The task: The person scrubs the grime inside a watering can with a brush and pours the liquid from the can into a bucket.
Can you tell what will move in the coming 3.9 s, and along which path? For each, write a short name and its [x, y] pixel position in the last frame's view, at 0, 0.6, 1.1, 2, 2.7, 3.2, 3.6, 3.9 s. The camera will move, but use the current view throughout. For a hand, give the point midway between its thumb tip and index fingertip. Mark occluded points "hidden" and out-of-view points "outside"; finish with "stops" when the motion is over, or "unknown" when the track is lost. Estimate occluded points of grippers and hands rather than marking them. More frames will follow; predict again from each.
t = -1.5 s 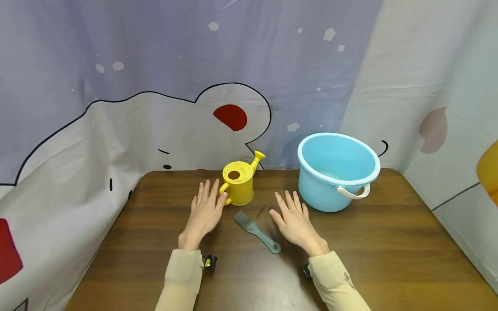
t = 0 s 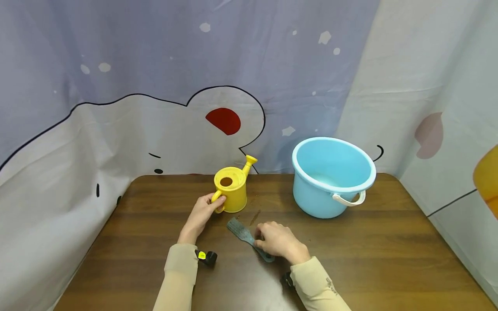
gray-green scrub brush: [250, 238] [249, 243] [249, 239] [268, 209] [276, 185] [266, 191] [266, 194] [267, 196]
left hand: [225, 200] [223, 206] [223, 206] [219, 203] [224, 206] [229, 209] [233, 210] [236, 211]
right hand: [256, 239] [256, 251] [258, 244] [280, 213] [283, 194] [277, 195] [276, 198] [275, 199]

